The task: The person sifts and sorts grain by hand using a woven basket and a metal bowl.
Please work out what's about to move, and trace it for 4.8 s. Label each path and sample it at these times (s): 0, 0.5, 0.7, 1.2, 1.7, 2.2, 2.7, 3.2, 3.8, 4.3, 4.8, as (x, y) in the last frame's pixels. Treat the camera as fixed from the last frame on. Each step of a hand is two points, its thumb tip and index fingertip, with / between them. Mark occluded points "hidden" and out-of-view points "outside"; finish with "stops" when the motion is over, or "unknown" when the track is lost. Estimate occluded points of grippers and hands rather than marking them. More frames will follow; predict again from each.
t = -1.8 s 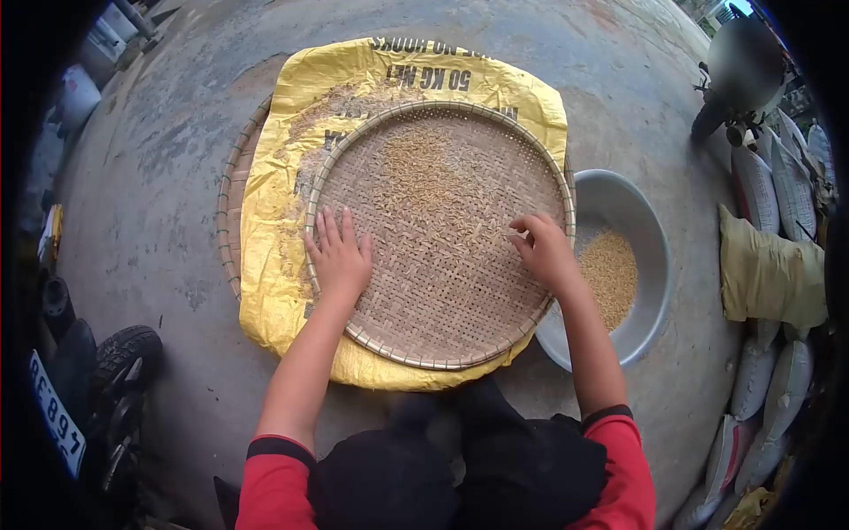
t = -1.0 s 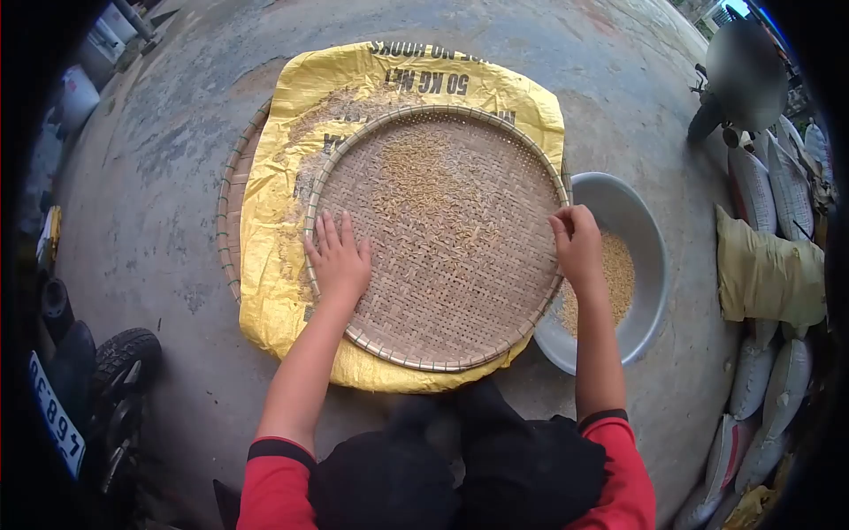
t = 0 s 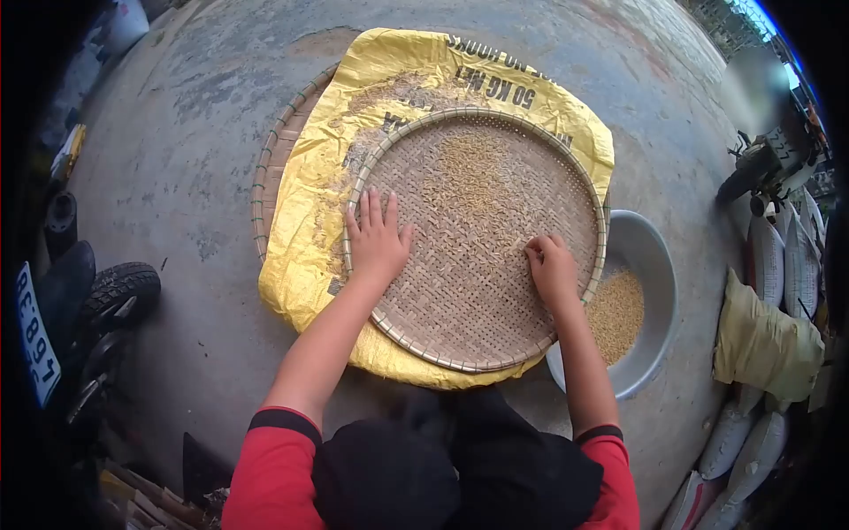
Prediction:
pinch of rice grains: (527, 248) (596, 267) hidden hidden hidden hidden hidden hidden hidden hidden hidden
pinch of rice grains: hidden hidden hidden (528, 246) (613, 288) hidden hidden hidden hidden hidden hidden
right hand: (529, 251)/(532, 247) (590, 273)/(595, 268) (607, 278)/(616, 264) (531, 251)/(533, 246) (611, 289)/(613, 286) (530, 253)/(534, 249) (525, 243)/(532, 244) (525, 240)/(528, 238) (519, 238)/(520, 235) stops

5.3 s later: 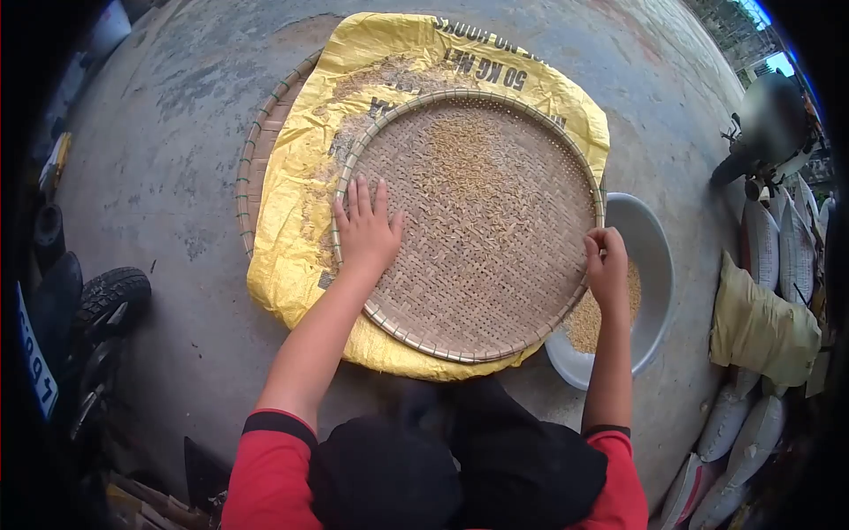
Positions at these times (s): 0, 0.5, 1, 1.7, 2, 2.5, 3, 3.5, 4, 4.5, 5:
pinch of rice grains: (586, 236) (595, 301) hidden hidden hidden hidden hidden hidden hidden hidden hidden
pinch of rice grains: hidden hidden hidden (495, 222) (504, 222) (610, 307) hidden hidden hidden hidden hidden
right hand: (585, 240)/(587, 239) (597, 301)/(598, 297) (528, 228)/(527, 220) (496, 226)/(502, 224) (509, 227)/(515, 226) (615, 306)/(622, 308) (542, 235)/(544, 222) (533, 232)/(532, 223) (537, 228)/(540, 224) (612, 275)/(618, 276) (531, 230)/(538, 228)

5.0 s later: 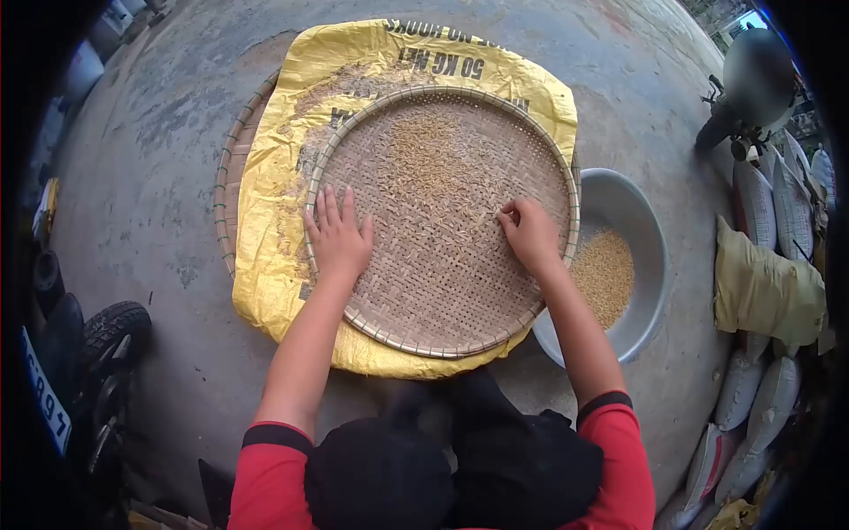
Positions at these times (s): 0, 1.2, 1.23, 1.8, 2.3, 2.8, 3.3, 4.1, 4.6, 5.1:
right hand: (501, 218)/(509, 214) (570, 298)/(578, 291) (562, 296)/(571, 288) (504, 250)/(515, 238) (508, 241)/(516, 241) (524, 242)/(530, 239) (514, 250)/(515, 238) (617, 243)/(625, 241) (502, 255)/(504, 243) (490, 256)/(495, 251)

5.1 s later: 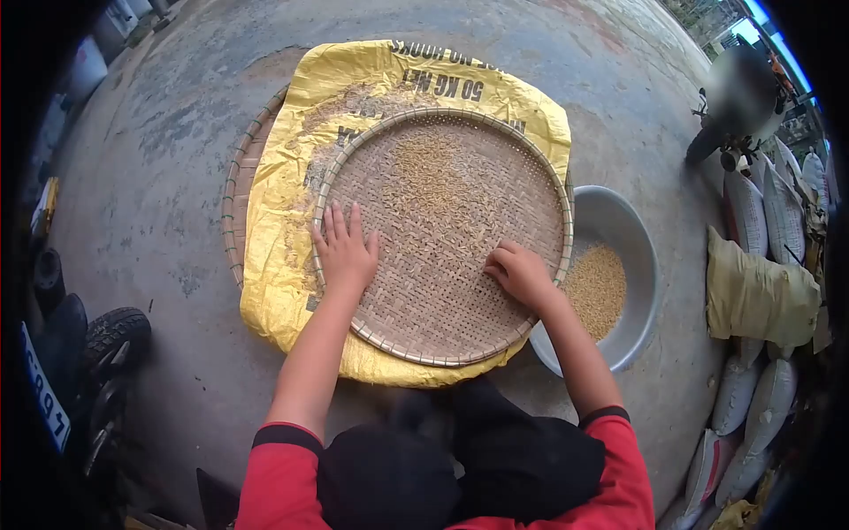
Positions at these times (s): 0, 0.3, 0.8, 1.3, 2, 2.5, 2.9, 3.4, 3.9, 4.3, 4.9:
pinch of rice grains: hidden hidden hidden hidden hidden hidden hidden (481, 243) (477, 241) (592, 268) hidden
right hand: (489, 270)/(494, 265) (489, 267)/(493, 261) (485, 267)/(488, 260) (485, 260)/(491, 256) (543, 252)/(547, 247) (478, 258)/(481, 252) (550, 249)/(554, 248) (489, 249)/(492, 240) (482, 245)/(487, 244) (585, 270)/(599, 264) (474, 244)/(479, 236)

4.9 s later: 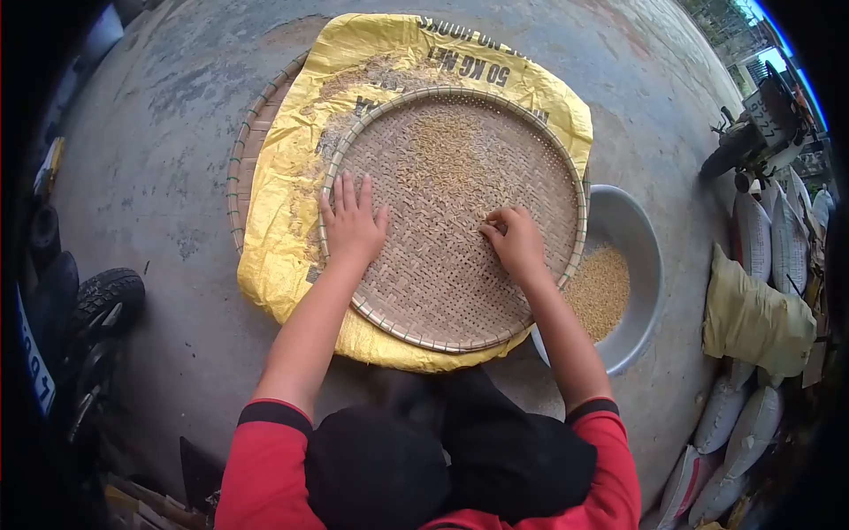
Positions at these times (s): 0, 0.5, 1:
right hand: (487, 229)/(492, 221) (491, 230)/(496, 227) (593, 282)/(596, 282)

